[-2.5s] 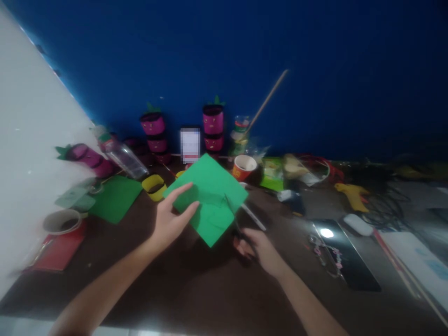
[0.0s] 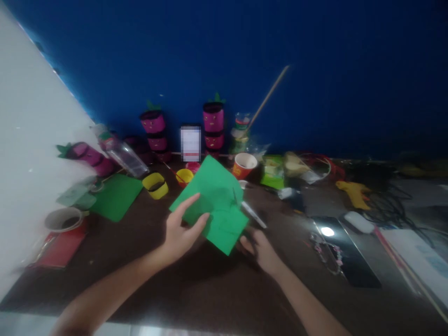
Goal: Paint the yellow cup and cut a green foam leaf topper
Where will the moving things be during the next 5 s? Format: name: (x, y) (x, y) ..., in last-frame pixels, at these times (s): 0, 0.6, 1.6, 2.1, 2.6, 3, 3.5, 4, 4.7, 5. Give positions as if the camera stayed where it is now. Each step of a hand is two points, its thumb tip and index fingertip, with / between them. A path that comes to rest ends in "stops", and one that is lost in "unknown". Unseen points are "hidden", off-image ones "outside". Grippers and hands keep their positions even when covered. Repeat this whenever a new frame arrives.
green foam sheet: (212, 203) (213, 204) (220, 206) (220, 206) (221, 207) (220, 206) (215, 206) (215, 207) (215, 209) (219, 201)
black-handled scissors: (245, 237) (246, 236) (250, 235) (251, 234) (251, 234) (244, 228) (239, 227) (239, 228) (238, 235) (239, 229)
left hand: (205, 213)/(198, 196) (205, 214)/(199, 197) (208, 215)/(200, 196) (207, 214)/(200, 195) (208, 215)/(203, 197) (204, 211)/(201, 193) (200, 208)/(200, 189) (200, 210)/(201, 190) (197, 198)/(197, 182) (204, 218)/(202, 179)

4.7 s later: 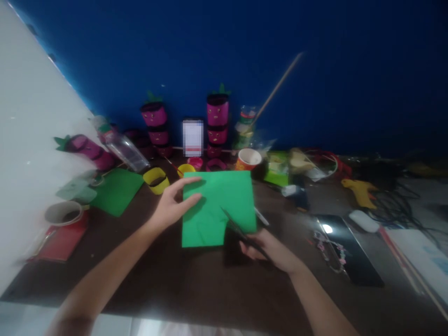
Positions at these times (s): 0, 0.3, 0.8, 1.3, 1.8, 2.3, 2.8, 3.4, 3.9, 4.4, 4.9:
green foam sheet: (218, 205) (223, 198) (223, 194) (224, 195) (225, 200) (224, 202) (220, 204) (223, 208) (225, 210) stops
black-handled scissors: (241, 232) (243, 226) (246, 235) (243, 238) (240, 240) (238, 241) (237, 243) (237, 247) stops
left hand: (200, 195)/(200, 178) (207, 215)/(205, 175) (204, 206)/(204, 180) (201, 207)/(205, 181) (200, 211)/(207, 183) (200, 212)/(208, 185) (200, 212)/(208, 185) (199, 218)/(209, 186) (199, 218)/(211, 189) (199, 219)/(213, 191) (199, 220)/(212, 192)

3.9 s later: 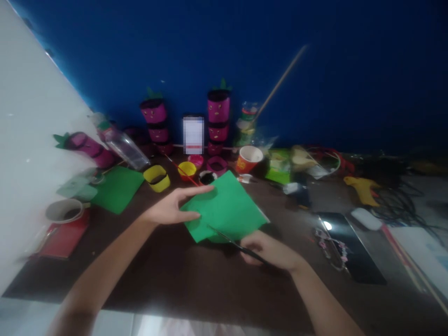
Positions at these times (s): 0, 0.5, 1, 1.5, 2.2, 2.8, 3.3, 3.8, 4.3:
green foam sheet: (226, 207) (226, 209) (226, 209) (226, 209) (229, 207) (225, 199) (223, 197) (218, 196) (218, 195)
black-handled scissors: (237, 245) (236, 247) (236, 247) (236, 247) (241, 243) (243, 236) (242, 234) (238, 236) (238, 235)
left hand: (200, 216)/(212, 186) (200, 217)/(214, 189) (200, 217)/(213, 189) (200, 216)/(213, 188) (209, 221)/(217, 187) (217, 220)/(212, 183) stops
right hand: (240, 259)/(251, 263) (238, 260)/(250, 264) (239, 260)/(248, 265) (240, 261)/(250, 265) (245, 261)/(246, 264) (255, 246)/(242, 245) (249, 241)/(233, 247) (242, 238)/(228, 246) (242, 237)/(230, 245)

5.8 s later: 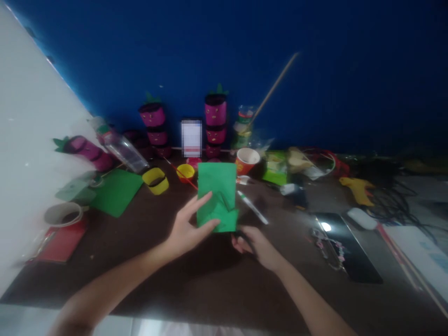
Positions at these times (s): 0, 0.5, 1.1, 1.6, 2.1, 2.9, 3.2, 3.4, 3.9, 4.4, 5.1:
green foam sheet: (217, 195) (218, 195) (220, 194) (221, 194) (218, 195) (229, 208) (231, 212) (229, 210) (222, 216) (225, 202) (227, 209)
black-handled scissors: (236, 231) (237, 230) (238, 229) (237, 228) (238, 229) (240, 239) (240, 241) (240, 240) (241, 243) (241, 230) (240, 234)
left hand: (217, 219)/(212, 192) (216, 220)/(212, 192) (215, 220)/(211, 191) (215, 220)/(212, 190) (213, 220)/(214, 189) (203, 229)/(216, 202) (202, 231)/(218, 206) (203, 233)/(218, 204) (200, 237)/(217, 207) (208, 214)/(207, 181) (208, 216)/(211, 191)
right hand: (236, 236)/(236, 246) (238, 237)/(239, 247) (241, 237)/(243, 248) (236, 237)/(242, 247) (239, 237)/(246, 248) (241, 254)/(253, 258) (241, 253)/(250, 258) (241, 252)/(251, 258) (246, 259)/(257, 264) (249, 242)/(252, 254) (244, 245)/(252, 256)

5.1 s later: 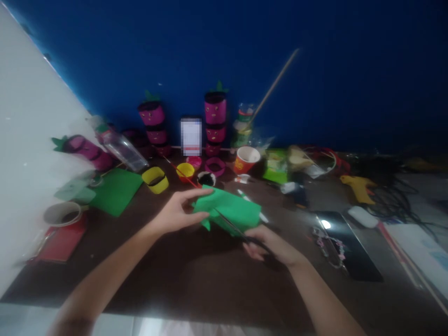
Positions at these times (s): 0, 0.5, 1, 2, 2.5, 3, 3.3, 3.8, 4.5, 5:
green foam sheet: (227, 208) (227, 212) (228, 211) (226, 209) (226, 208) (225, 210) (225, 211) (225, 212) (224, 207) (210, 205)
left hand: (208, 216)/(211, 190) (208, 217)/(212, 189) (209, 219)/(214, 192) (206, 218)/(211, 189) (206, 220)/(211, 189) (206, 222)/(212, 191) (204, 223)/(212, 192) (204, 224)/(213, 192) (207, 206)/(210, 190) (207, 202)/(207, 185)
right hand: (245, 244)/(253, 255) (244, 245)/(249, 255) (243, 245)/(246, 253) (243, 246)/(250, 252) (243, 244)/(252, 252) (242, 241)/(254, 254) (242, 244)/(256, 255) (242, 246)/(256, 255) (246, 244)/(249, 252) (255, 245)/(251, 251)

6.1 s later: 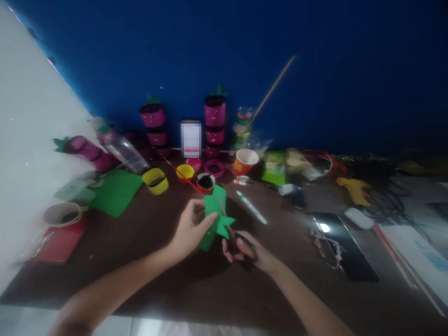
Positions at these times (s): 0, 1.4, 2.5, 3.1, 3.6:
green foam sheet: (214, 217) (213, 219) (216, 223) (218, 226) (220, 227)
left hand: (216, 213)/(209, 208) (221, 217)/(219, 215) (219, 215)/(219, 218) (220, 219)/(217, 226) (221, 220)/(217, 229)
right hand: (237, 238)/(225, 250) (235, 238)/(228, 250) (237, 238)/(226, 252) (237, 237)/(226, 246) (237, 236)/(227, 240)

